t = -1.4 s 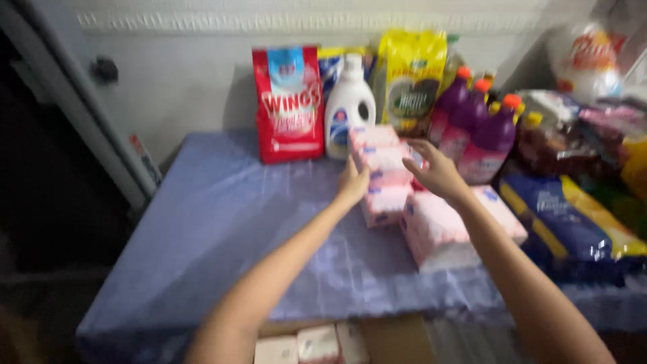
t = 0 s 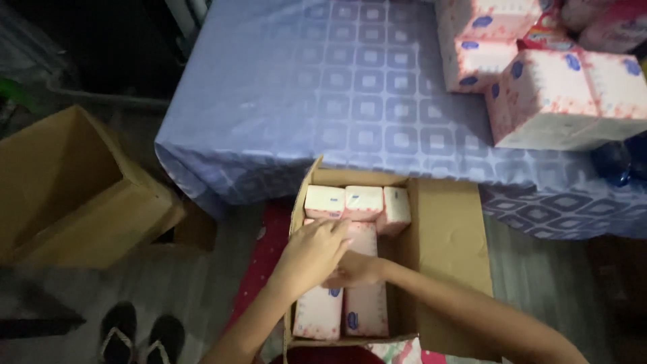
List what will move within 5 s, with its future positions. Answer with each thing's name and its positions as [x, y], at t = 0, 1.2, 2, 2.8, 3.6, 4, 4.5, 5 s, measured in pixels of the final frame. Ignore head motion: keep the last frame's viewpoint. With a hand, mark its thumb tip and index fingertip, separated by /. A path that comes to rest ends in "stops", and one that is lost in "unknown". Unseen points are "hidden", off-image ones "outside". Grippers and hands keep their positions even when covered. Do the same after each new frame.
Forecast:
pink floral tissue pack: hidden [443, 253] [465, 243] [438, 215] [493, 255] [496, 261] [476, 227] [479, 218]
left hand: [350, 245]/[346, 223] [412, 285]/[408, 209] [414, 264]/[414, 213] [394, 239]/[390, 215] [430, 268]/[430, 208] [427, 258]/[432, 201] [414, 224]/[420, 176] [416, 197]/[420, 171]
right hand: [325, 286]/[317, 275] [489, 240]/[486, 195] [482, 275]/[499, 250] [549, 264]/[581, 252] [480, 280]/[520, 228] [479, 284]/[535, 254] [505, 239]/[470, 222] [516, 226]/[477, 214]

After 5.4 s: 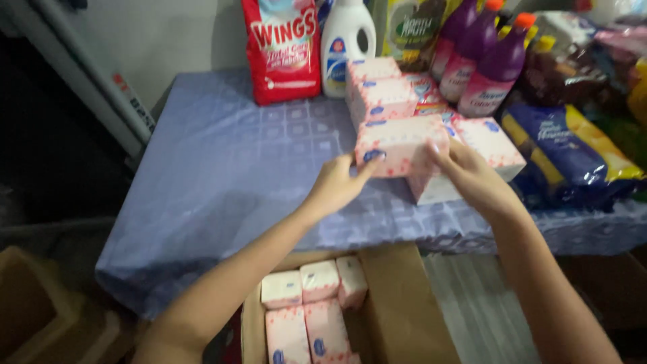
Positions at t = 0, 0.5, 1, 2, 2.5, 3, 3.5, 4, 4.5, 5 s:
pink floral tissue pack: [402, 146] [401, 111] [394, 104] [389, 121] stops
pink floral tissue pack: [351, 280] [351, 280] [351, 280] [351, 280] [351, 280] [340, 276] [341, 275] [353, 275] [350, 265] [390, 276]
left hand: [380, 162]/[367, 161] [388, 118]/[373, 136] [382, 121]/[370, 121] [366, 198]/[361, 166] [312, 296]/[311, 271] [310, 309]/[308, 282] [320, 289]/[318, 260] [351, 320]/[341, 230] [365, 310]/[335, 224] [352, 276]/[357, 236]
right hand: [436, 149]/[421, 151] [429, 98]/[417, 107] [413, 102]/[413, 97] [380, 185]/[368, 163] [340, 284]/[332, 271] [350, 297]/[344, 256] [374, 304]/[363, 249] [393, 316]/[405, 239] [388, 299]/[406, 249] [439, 259]/[416, 254]

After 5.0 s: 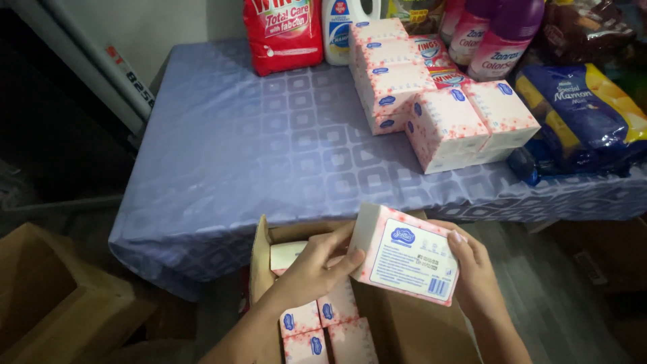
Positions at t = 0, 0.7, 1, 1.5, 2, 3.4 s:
pink floral tissue pack: [406, 254] [393, 253] [387, 256] [393, 250] [444, 255] [416, 269]
left hand: [364, 253]/[367, 213] [324, 219]/[359, 213] [350, 241]/[355, 211] [369, 275]/[358, 213] [371, 248]/[366, 208] [376, 323]/[376, 229]
right hand: [451, 233]/[426, 228] [415, 293]/[434, 243] [406, 320]/[406, 286] [434, 273]/[438, 258] [416, 296]/[490, 232] [450, 242]/[441, 207]

